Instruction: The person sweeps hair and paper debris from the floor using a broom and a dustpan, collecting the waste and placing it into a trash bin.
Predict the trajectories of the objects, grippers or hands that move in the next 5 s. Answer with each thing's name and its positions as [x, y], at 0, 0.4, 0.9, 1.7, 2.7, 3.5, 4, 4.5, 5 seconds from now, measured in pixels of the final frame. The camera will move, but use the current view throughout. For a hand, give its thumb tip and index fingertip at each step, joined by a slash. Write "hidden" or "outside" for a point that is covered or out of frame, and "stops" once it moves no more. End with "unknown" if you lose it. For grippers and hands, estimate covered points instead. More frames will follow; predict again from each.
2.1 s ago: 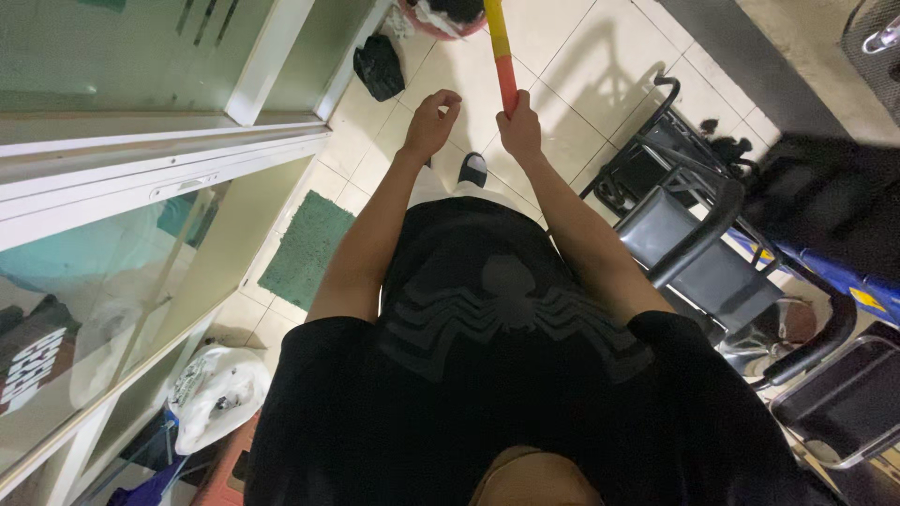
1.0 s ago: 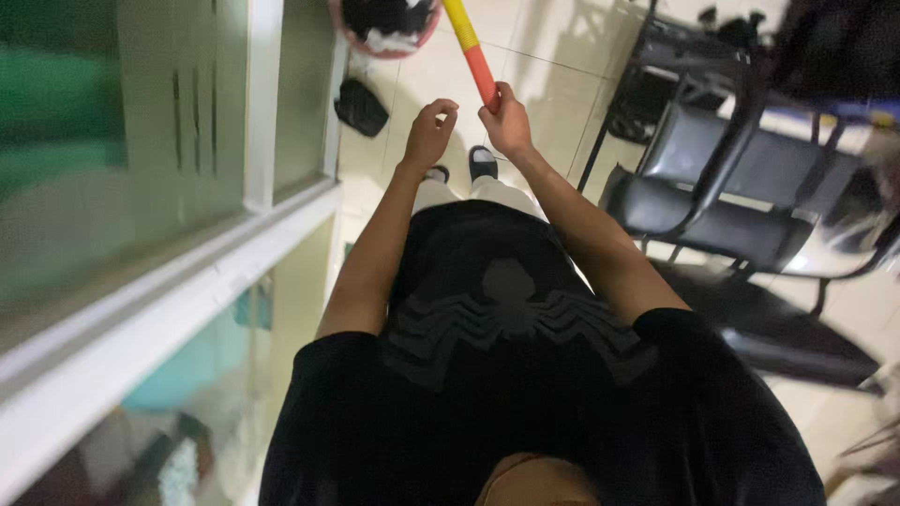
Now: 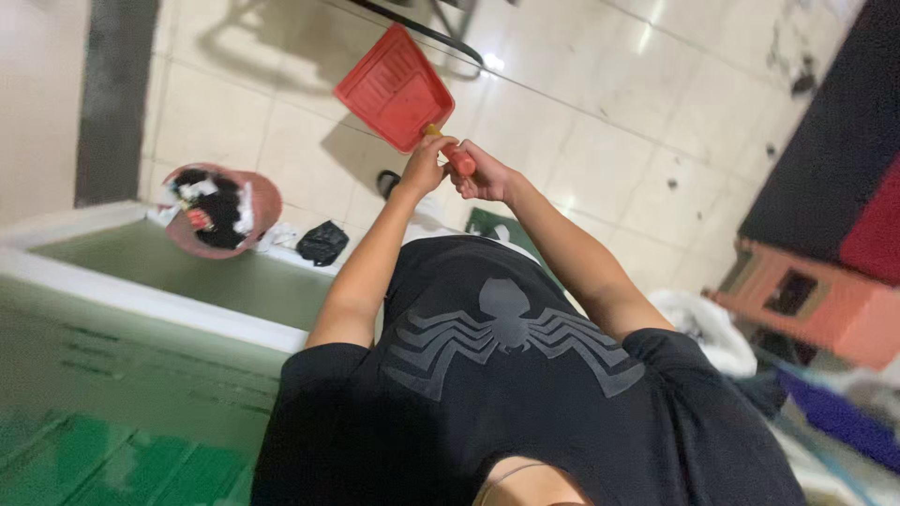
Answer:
red dustpan with long yellow and orange handle: [401, 93] [581, 115] [693, 165] [748, 79] [787, 107] [765, 125] [826, 108] [822, 94] [822, 94]
left hand: [452, 162]/[453, 138] [571, 198]/[593, 184] [664, 172]/[689, 169] [787, 119]/[814, 114] outside outside outside outside outside
right hand: [456, 148]/[446, 169] [592, 190]/[579, 213] [687, 162]/[665, 188] [788, 124]/[773, 126] [868, 108]/[855, 109] [858, 128]/[848, 127] outside/[893, 110] outside outside

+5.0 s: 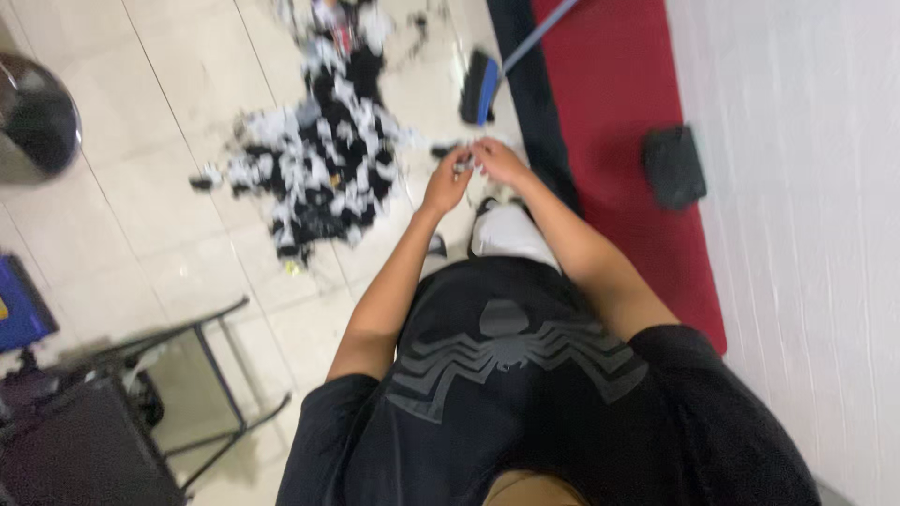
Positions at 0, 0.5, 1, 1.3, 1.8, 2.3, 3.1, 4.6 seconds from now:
blue broom with black bristles: [523, 48] outside outside outside [494, 2] [309, 70] [222, 118] [423, 213]
left hand: [469, 168]/[467, 149] [525, 71]/[521, 52] [572, 18]/outside outside [493, 36]/[483, 20] [374, 126]/[358, 119] [358, 160]/[347, 167] [558, 131]/[555, 144]
right hand: [472, 145]/[471, 151] [514, 42]/[515, 37] outside outside outside outside [228, 29]/[218, 26] [400, 172]/[383, 165]

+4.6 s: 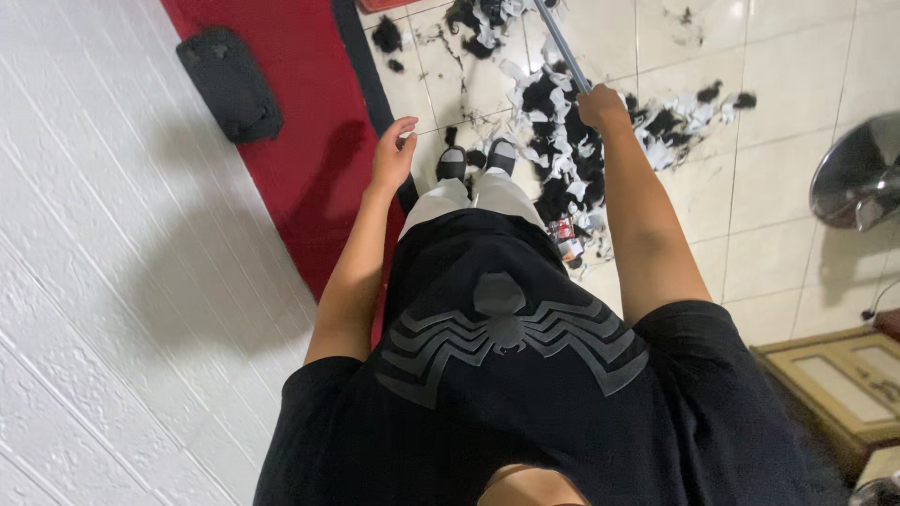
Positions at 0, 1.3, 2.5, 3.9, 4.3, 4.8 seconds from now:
blue broom with black bristles: [560, 42] [507, 23] [733, 151] [470, 24] [440, 26] outside
left hand: [414, 136]/[414, 121] [454, 113]/[454, 94] [597, 101]/[608, 87] [393, 99]/[392, 81] [377, 91]/[377, 75] [404, 58]/[405, 40]
right hand: [578, 97]/[592, 107] [565, 70]/[582, 71] [726, 176]/[730, 184] [531, 86]/[540, 90] [500, 80]/[516, 88] [550, 29]/[560, 30]

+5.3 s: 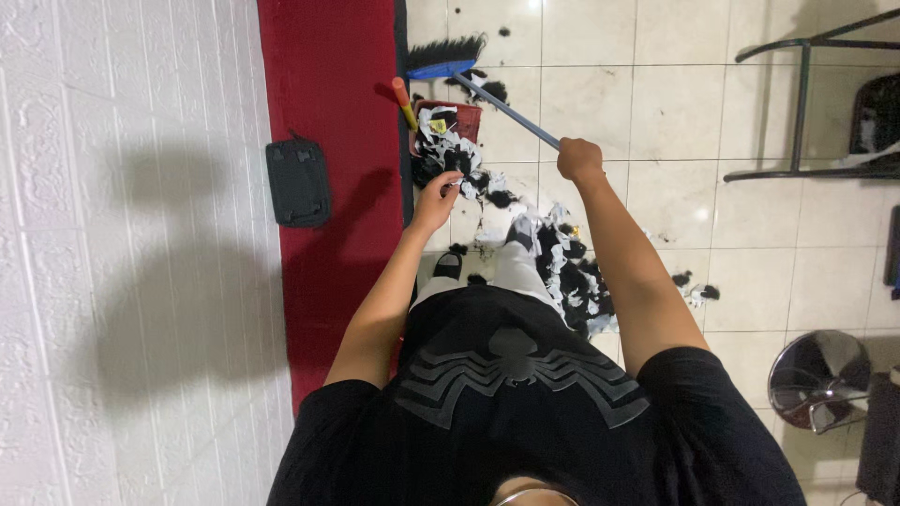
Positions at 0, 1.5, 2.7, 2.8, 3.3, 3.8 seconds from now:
blue broom with black bristles: [503, 107] [484, 184] [611, 251] [626, 277] [641, 313] [637, 325]
left hand: [458, 186]/[461, 174] [430, 232]/[433, 220] [520, 236]/[528, 228] [528, 240]/[537, 233] [546, 252]/[555, 246] [580, 272]/[591, 269]
right hand: [565, 151]/[566, 149] [510, 241]/[518, 253] [606, 308]/[606, 312] [615, 326]/[615, 331] [623, 357]/[617, 368] [613, 367]/[606, 376]

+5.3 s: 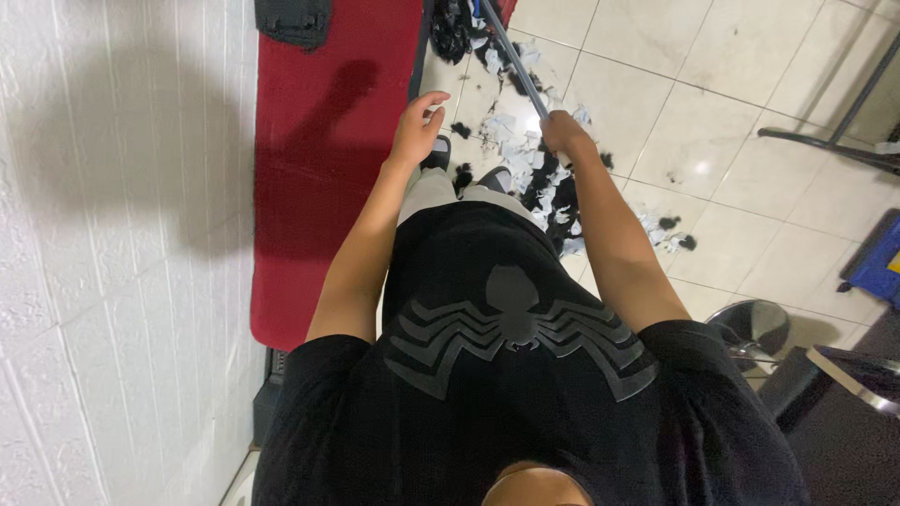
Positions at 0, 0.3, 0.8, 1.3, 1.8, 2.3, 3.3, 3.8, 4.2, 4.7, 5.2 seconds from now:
red dustpan with long yellow and orange handle: [492, 11] [492, 11] [492, 11] [492, 11] [492, 11] [492, 11] [492, 11] [492, 11] [492, 11] outside outside
blue broom with black bristles: [513, 56] [528, 56] [556, 64] [504, 108] [389, 83] [387, 87] stops
clump of black hair and white paper scraps: [467, 28] [467, 28] [467, 28] [467, 28] [467, 28] [467, 28] [467, 28] [467, 28] [467, 28] [467, 28] outside
left hand: [443, 107]/[449, 93] [461, 99]/[468, 85] [529, 122]/[547, 76] [486, 134]/[488, 134] [402, 93]/[394, 76] [391, 110]/[362, 87] [521, 142]/[517, 130] [547, 106]/[543, 94] [523, 5]/outside outside [480, 15]/[475, 12]
right hand: [544, 121]/[547, 133] [555, 123]/[553, 131] [543, 104]/[529, 123] [474, 115]/[474, 138] [382, 63]/[379, 90] [384, 77]/[387, 91] [589, 123]/[573, 135] [606, 93]/[598, 97] outside outside outside

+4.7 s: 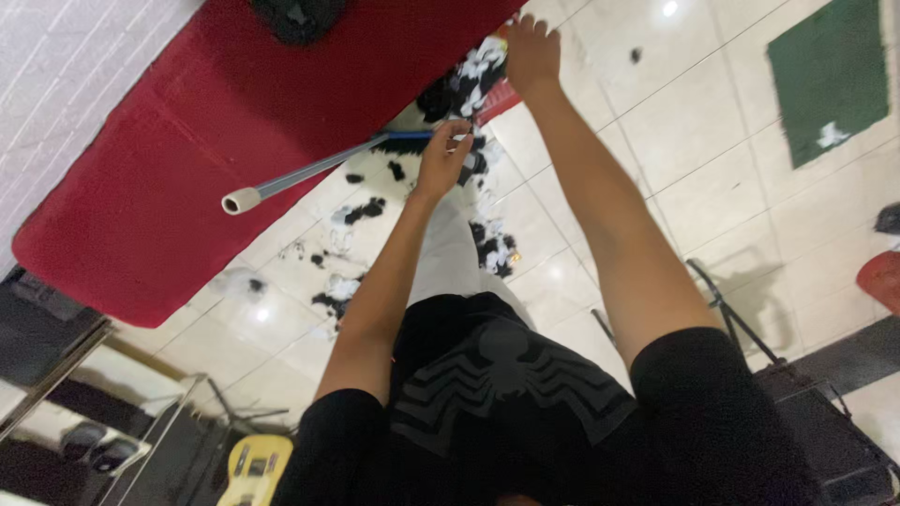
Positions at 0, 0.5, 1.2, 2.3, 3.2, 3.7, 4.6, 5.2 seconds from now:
red dustpan with long yellow and orange handle: [492, 82] [501, 95] [516, 104] [757, 197] [869, 282] outside outside outside
clump of black hair and white paper scraps: [475, 70] [484, 85] [523, 95] [739, 190] [847, 276] outside outside outside
left hand: [469, 138]/[467, 125] [454, 160]/[452, 151] [558, 172]/[559, 162] [735, 283]/[727, 282] [876, 322]/[857, 318] outside outside outside
right hand: [512, 64]/[516, 37] [532, 82]/[538, 70] [601, 181]/[605, 204] [728, 277]/[723, 282] [870, 322]/[870, 319] outside outside outside

